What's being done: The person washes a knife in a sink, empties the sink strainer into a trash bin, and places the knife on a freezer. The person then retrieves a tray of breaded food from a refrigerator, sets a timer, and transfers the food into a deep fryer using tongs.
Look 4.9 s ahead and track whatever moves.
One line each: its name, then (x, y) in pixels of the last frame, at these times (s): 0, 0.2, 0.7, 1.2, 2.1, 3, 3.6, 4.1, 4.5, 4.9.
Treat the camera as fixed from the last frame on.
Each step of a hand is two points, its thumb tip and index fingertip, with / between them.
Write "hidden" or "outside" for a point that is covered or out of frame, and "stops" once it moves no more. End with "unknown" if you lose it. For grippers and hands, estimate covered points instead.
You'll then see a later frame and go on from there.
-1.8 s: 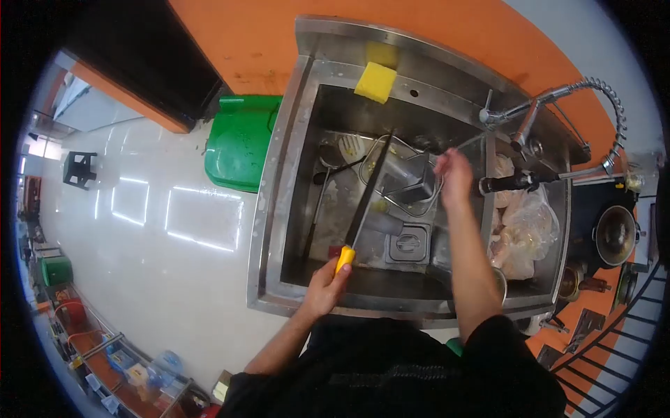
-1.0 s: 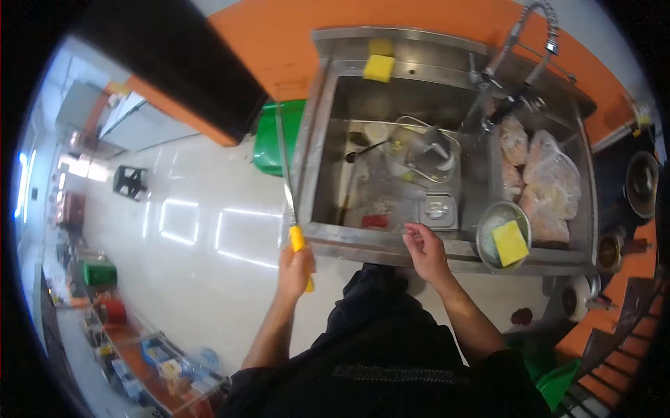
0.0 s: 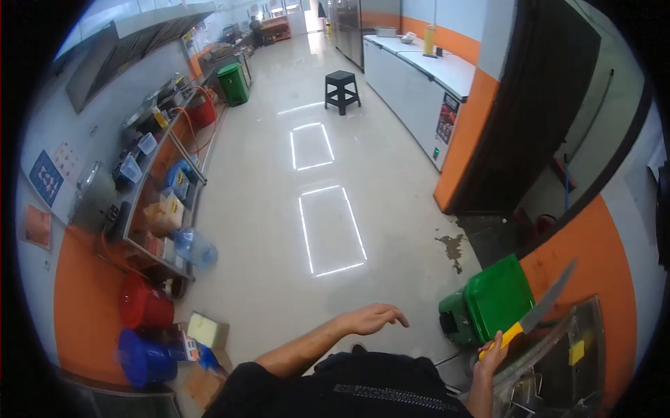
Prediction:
yellow-handled knife: (534, 317) (481, 295) (455, 218) (412, 146) (447, 95) (445, 69) (445, 69) (445, 69) hidden hidden
left hand: (398, 316)/(408, 320) (393, 284)/(404, 285) (327, 214)/(326, 216) (324, 217)/(324, 224) (352, 125)/(350, 130) (352, 103)/(351, 106) (367, 105)/(369, 110) (401, 137)/(401, 143) (457, 206)/(456, 212) (582, 261)/(583, 265)
right hand: (502, 332)/(498, 336) (459, 309)/(459, 313) (446, 207)/(448, 211) (403, 126)/(405, 128) (434, 79)/(436, 79) (399, 106)/(401, 110) (386, 126)/(386, 131) (371, 177)/(372, 181) (393, 238)/(391, 241) (471, 308)/(470, 314)

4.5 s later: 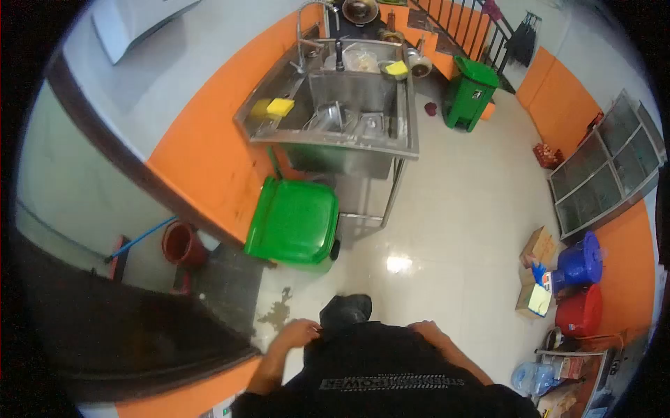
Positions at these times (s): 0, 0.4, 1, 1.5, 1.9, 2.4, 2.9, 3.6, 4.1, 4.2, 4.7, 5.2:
round sink strainer: hidden hidden (346, 134) (346, 134) (346, 134) (348, 140) (347, 135) (358, 144) (354, 141) (346, 132) (301, 128) (290, 198)
clear plastic cup: hidden (358, 136) (358, 136) (376, 133) (369, 118) (380, 126) stops
left hand: (316, 335)/(318, 330) (259, 136)/(259, 134) (213, 97)/(208, 84) (210, 100)/(203, 89) (211, 99)/(204, 89) (211, 102)/(205, 88) (209, 104)/(204, 90) (211, 100)/(207, 86) (207, 102)/(203, 90) (208, 103)/(203, 90) (201, 110)/(193, 101) (200, 112)/(192, 104)
right hand: (411, 334)/(411, 333) (399, 211)/(398, 209) (356, 134)/(353, 126) (373, 117)/(371, 115) (359, 108)/(359, 104) (348, 144)/(350, 144) (344, 139)/(346, 136) (359, 148)/(358, 144) (356, 147)/(350, 134) (349, 136)/(343, 124) (308, 135)/(294, 125) (292, 203)/(286, 186)

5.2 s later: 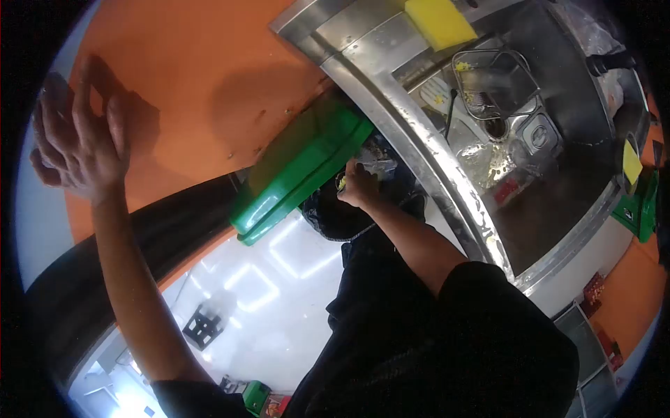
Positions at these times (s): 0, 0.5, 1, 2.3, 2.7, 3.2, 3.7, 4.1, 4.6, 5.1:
round sink strainer: (343, 184) (374, 189) (368, 220) (496, 128) stops
left hand: (114, 94)/(92, 69) (116, 94)/(92, 72) (107, 89)/(82, 55) (104, 86)/(77, 53) (106, 90)/(76, 57) unknown
right hand: (342, 191)/(352, 157) (366, 197)/(386, 167) (368, 244)/(388, 227) outside (573, 20)/(567, 13) (587, 19)/(582, 18) unknown

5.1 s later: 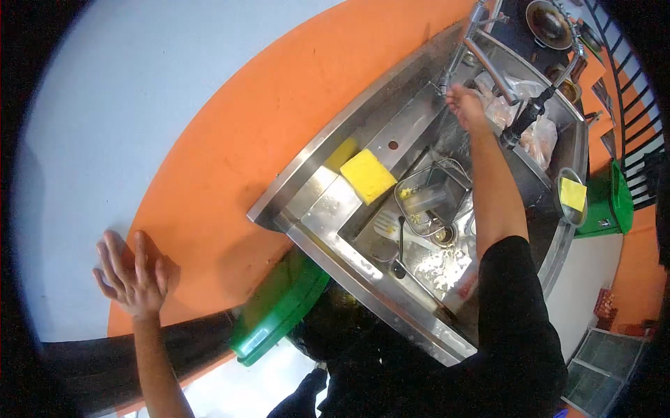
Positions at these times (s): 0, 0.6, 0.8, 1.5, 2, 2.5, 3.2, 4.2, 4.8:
left hand: (155, 259)/(135, 231) (152, 252)/(131, 228) (147, 252)/(129, 224) (160, 268)/(129, 240) (270, 402)/(264, 393) outside outside outside outside
right hand: (457, 87)/(451, 86) (431, 77)/(426, 76) (446, 133)/(441, 141) (487, 285)/(485, 283) (423, 339)/(429, 331) outside outside outside outside

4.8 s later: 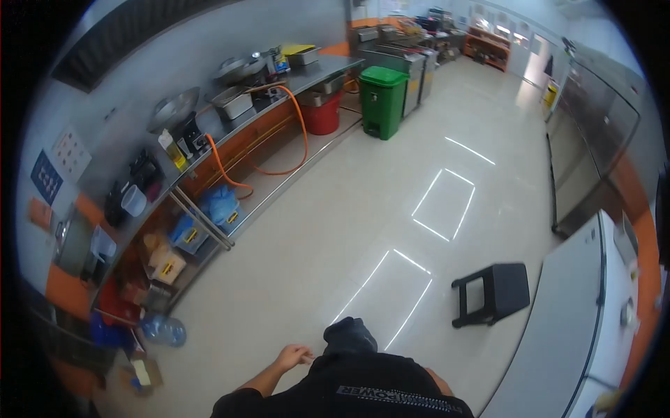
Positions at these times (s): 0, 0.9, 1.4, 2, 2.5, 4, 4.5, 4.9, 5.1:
stainless steel refrigerator door: hidden (567, 160) (567, 160) (567, 160) (567, 160) (564, 141) (554, 129) (549, 123) (548, 122)
left hand: (307, 347)/(311, 354) (444, 127)/(443, 131) (410, 156)/(407, 161) (498, 80)/(498, 81) (484, 112)/(481, 114) (524, 95)/(523, 97) (548, 103)/(547, 103) stops
right hand: (415, 377)/(414, 376) (475, 186)/(474, 193) (495, 147)/(494, 153) unknown

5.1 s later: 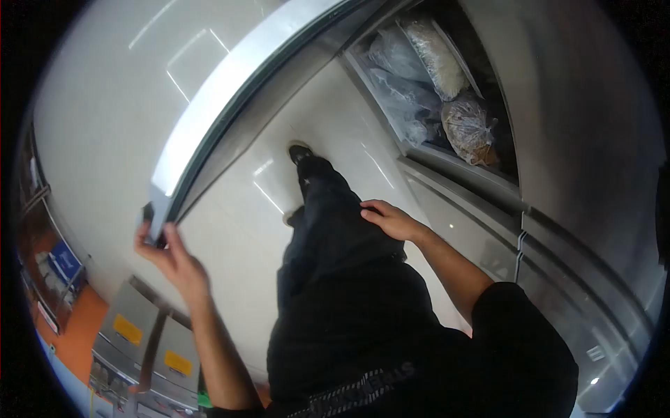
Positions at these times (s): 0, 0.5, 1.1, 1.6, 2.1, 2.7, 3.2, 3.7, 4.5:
stainless steel refrigerator door: (246, 104) (222, 103) (235, 85) (275, 69) (314, 66) (336, 3) outside hidden hidden
metal tray of breaded food: (459, 57) (457, 50) (452, 86) (411, 232) (418, 217) (445, 227) (429, 213) (440, 194) (503, 220)
left hand: (167, 226)/(150, 222) (135, 197)/(118, 194) (128, 189)/(110, 186) (187, 224)/(159, 206) (307, 208)/(294, 186) (384, 43)/(410, 20) (357, 28)/(360, 19) (426, 37)/(423, 36) (531, 204)/(519, 197)
right hand: (364, 213)/(364, 205) (483, 76)/(464, 68) (467, 144)/(455, 129) (438, 282)/(430, 274) (427, 260)/(420, 252) (411, 275)/(410, 260) (383, 229)/(387, 220) (404, 169)/(404, 169) (516, 170)/(506, 175)

